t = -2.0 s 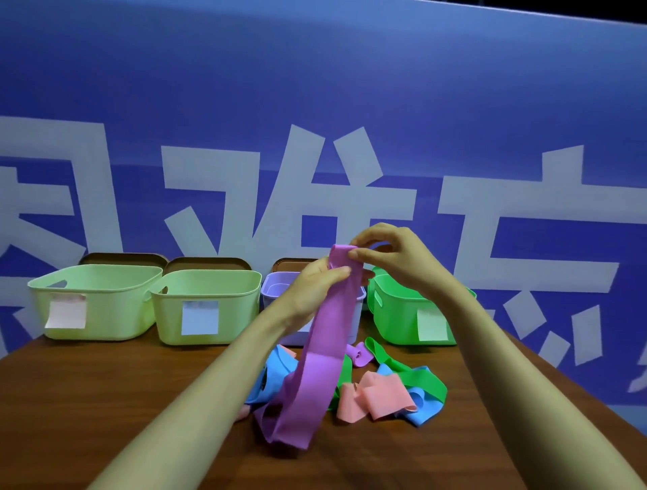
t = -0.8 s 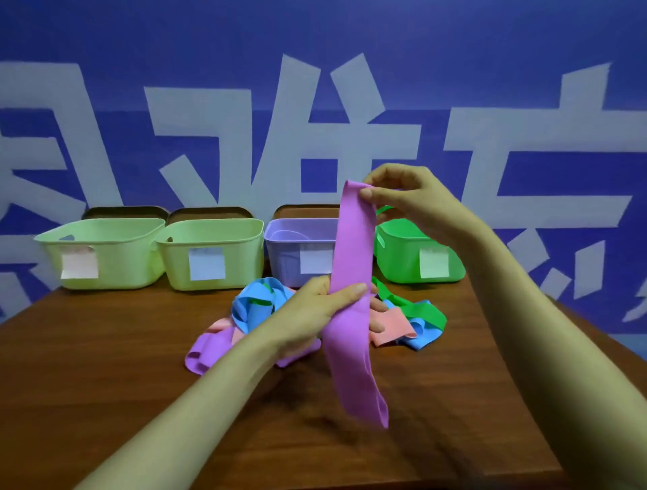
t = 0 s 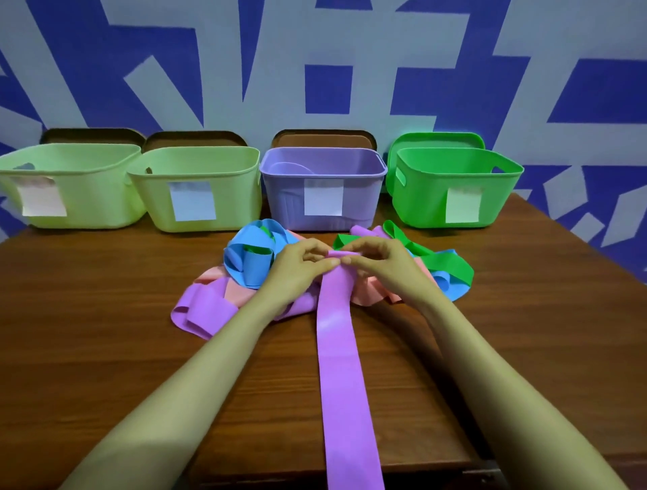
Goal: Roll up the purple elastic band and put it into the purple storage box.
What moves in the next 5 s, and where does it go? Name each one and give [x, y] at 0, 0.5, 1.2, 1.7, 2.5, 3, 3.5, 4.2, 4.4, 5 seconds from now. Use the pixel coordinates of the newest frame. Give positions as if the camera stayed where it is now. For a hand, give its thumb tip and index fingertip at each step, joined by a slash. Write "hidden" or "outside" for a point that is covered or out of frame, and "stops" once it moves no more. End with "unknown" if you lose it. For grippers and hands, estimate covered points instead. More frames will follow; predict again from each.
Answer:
purple elastic band: [341, 359] [343, 350] [345, 339] [343, 338] [344, 340] [346, 342] [343, 341] [338, 343] stops
left hand: [336, 263]/[333, 257] [332, 263]/[334, 260] [335, 262]/[336, 258] [331, 264]/[336, 254] [331, 270]/[325, 256] [338, 272]/[334, 265] [332, 280]/[334, 263] [335, 269]/[330, 262] [334, 276]/[326, 261] [339, 279]/[331, 263]
right hand: [342, 259]/[340, 255] [345, 260]/[340, 248] [355, 260]/[342, 256] [346, 260]/[337, 252] [343, 266]/[339, 255] [346, 262]/[344, 263] [347, 273]/[345, 266] [349, 281]/[341, 271] [345, 275]/[342, 261] [348, 268]/[348, 266]

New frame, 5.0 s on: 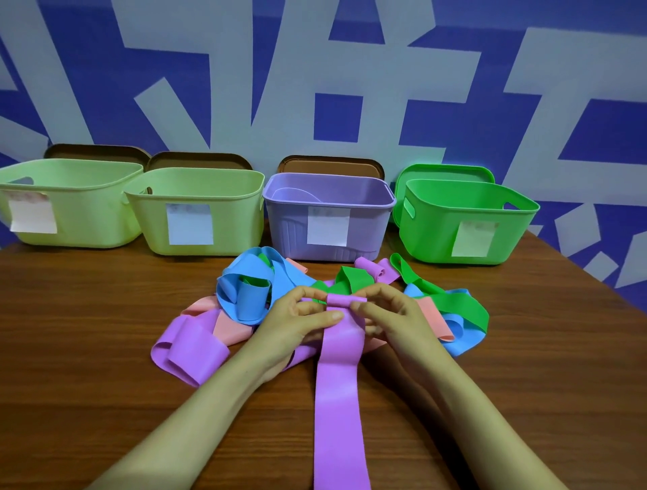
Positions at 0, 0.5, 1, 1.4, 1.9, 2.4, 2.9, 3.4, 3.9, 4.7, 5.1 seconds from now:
purple elastic band: [338, 387] [337, 394] [341, 395] [342, 390] [340, 385] [339, 372] [338, 366] [347, 351] [345, 343] [345, 331] [341, 318]
left hand: [341, 317]/[333, 298] [337, 303]/[332, 300] [339, 316]/[332, 298] [340, 322]/[332, 300] [338, 318]/[331, 297] [341, 320]/[337, 305] [338, 315]/[333, 302] [345, 322]/[344, 310] [341, 317]/[338, 301] [340, 307]/[338, 302] [341, 323]/[331, 294]
right hand: [351, 305]/[352, 304] [352, 316]/[350, 311] [350, 304]/[349, 305] [348, 317]/[350, 306] [346, 305]/[346, 300] [346, 312]/[350, 302] [339, 320]/[345, 298] [347, 316]/[351, 300] [345, 316]/[344, 285] [353, 327]/[349, 304] [348, 306]/[347, 298]

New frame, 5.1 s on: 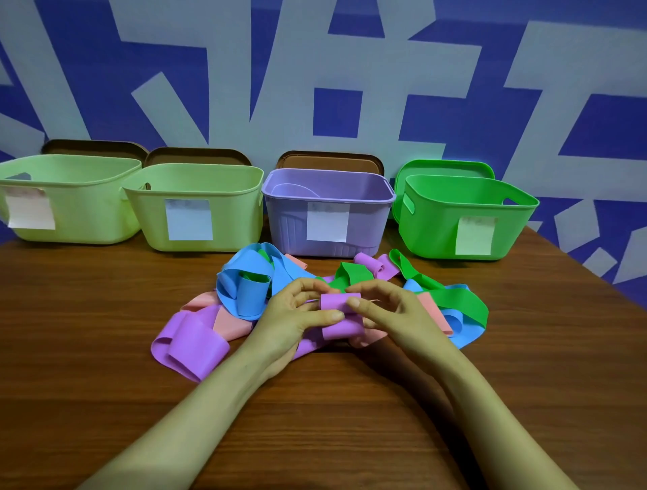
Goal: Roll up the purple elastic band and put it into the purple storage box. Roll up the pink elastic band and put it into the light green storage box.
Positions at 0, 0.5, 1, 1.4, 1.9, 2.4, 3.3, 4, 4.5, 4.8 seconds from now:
purple elastic band: [341, 313] [347, 307] [348, 304] [355, 235] [337, 143] [316, 159] [290, 208] stops
green elastic band: [349, 275] [349, 275] [349, 275] [349, 275] [349, 275] [349, 275] [349, 275] [349, 275] [349, 275] [349, 296]
left hand: [341, 318]/[331, 289] [340, 300]/[337, 294] [343, 309]/[344, 295] [349, 244]/[342, 231] [326, 167]/[327, 157] [299, 167]/[305, 174] [301, 179]/[301, 204] [308, 139]/[308, 156] [335, 254]/[334, 246] [348, 309]/[343, 307]
right hand: [349, 301]/[347, 294] [350, 316]/[349, 296] [348, 304]/[353, 289] [358, 242]/[355, 229] [339, 160]/[339, 154] [316, 173]/[322, 167] [292, 224]/[297, 218] [337, 157]/[336, 154] [365, 253]/[366, 241] [362, 298]/[358, 291]

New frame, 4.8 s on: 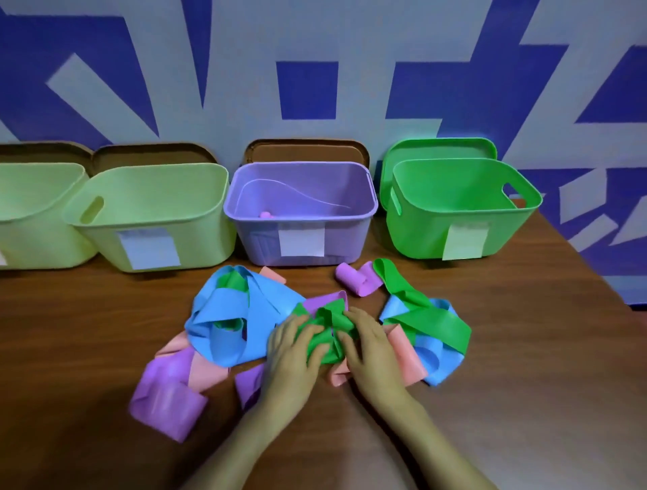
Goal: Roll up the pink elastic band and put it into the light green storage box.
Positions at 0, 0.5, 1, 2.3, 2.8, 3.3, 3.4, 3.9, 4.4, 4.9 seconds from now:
pink elastic band: [402, 356] [402, 356] [402, 356] [319, 366] [332, 363] [324, 334] [327, 335] [325, 350] [327, 372] [336, 363]
green elastic band: [328, 329] [328, 354] [336, 371] hidden hidden hidden hidden hidden hidden hidden
purple elastic band: [253, 384] [253, 384] [292, 432] hidden hidden hidden hidden hidden hidden hidden
left hand: [326, 344]/[324, 334] [298, 324]/[302, 318] [295, 279]/[306, 278] [284, 252]/[297, 254] [286, 268]/[277, 265] [303, 265]/[293, 252] [347, 277]/[314, 263] [299, 271]/[313, 285] [328, 283]/[336, 249] [345, 287]/[340, 267]
right hand: [340, 332]/[339, 314] [374, 324]/[364, 318] [380, 269]/[372, 244] [385, 256]/[363, 262] [353, 278]/[352, 285] [375, 278]/[338, 248] [373, 262]/[344, 222] [379, 284]/[376, 258] [363, 290]/[352, 287] [366, 259]/[352, 267]

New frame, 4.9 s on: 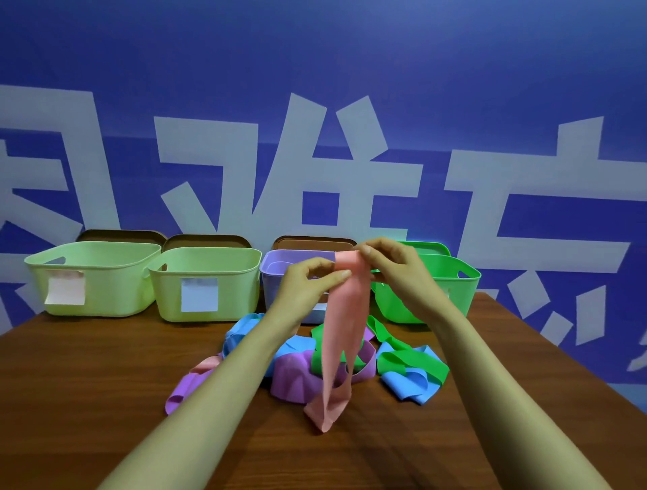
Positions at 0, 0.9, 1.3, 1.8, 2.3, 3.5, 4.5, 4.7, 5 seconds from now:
pink elastic band: [342, 333] [352, 279] [363, 297] [348, 292] [360, 293] [343, 449] [347, 423] [344, 423] [342, 421]
left hand: [348, 272]/[344, 266] [305, 319]/[310, 311] [331, 324]/[328, 344] [371, 236]/[374, 232] [366, 341]/[363, 331] [333, 354]/[331, 349] [341, 346]/[339, 342] [336, 346]/[334, 341] [335, 346]/[334, 342]
right hand: [359, 250]/[351, 252] [401, 230]/[401, 225] [393, 230]/[393, 226] [367, 215]/[366, 213] [377, 218]/[379, 216] [342, 353]/[342, 348] [355, 351]/[345, 348] [352, 353]/[343, 348] [348, 345]/[345, 344]

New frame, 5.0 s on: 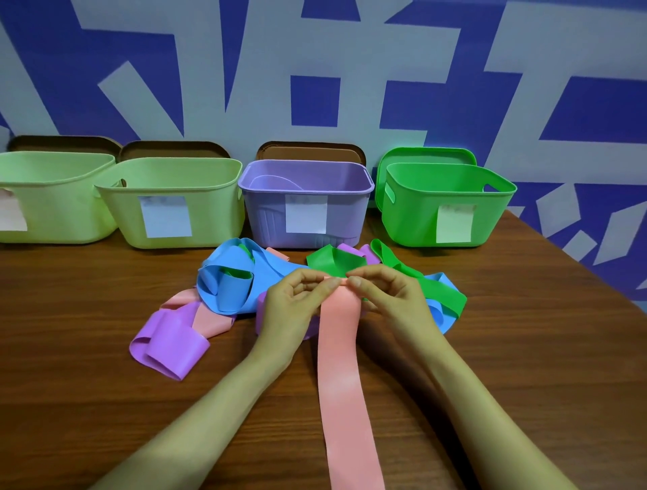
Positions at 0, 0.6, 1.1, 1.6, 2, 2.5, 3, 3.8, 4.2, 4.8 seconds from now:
pink elastic band: [341, 377] [346, 379] [344, 381] [345, 382] [347, 381] [344, 382] [347, 380] [337, 372] [343, 359] [342, 347]
left hand: [334, 280]/[331, 275] [336, 287]/[330, 276] [338, 295]/[331, 277] [339, 293]/[333, 285] [344, 302]/[336, 285] [338, 291]/[335, 286] [344, 303]/[337, 289] [336, 298]/[331, 284] [343, 301]/[344, 291] [336, 294]/[338, 281]
right hand: [350, 280]/[346, 279] [349, 294]/[345, 287] [348, 290]/[346, 288] [341, 302]/[347, 283] [347, 294]/[348, 287] [342, 303]/[345, 291] [347, 295]/[348, 289] [350, 288]/[347, 295] [349, 294]/[352, 286] [350, 285]/[345, 288]

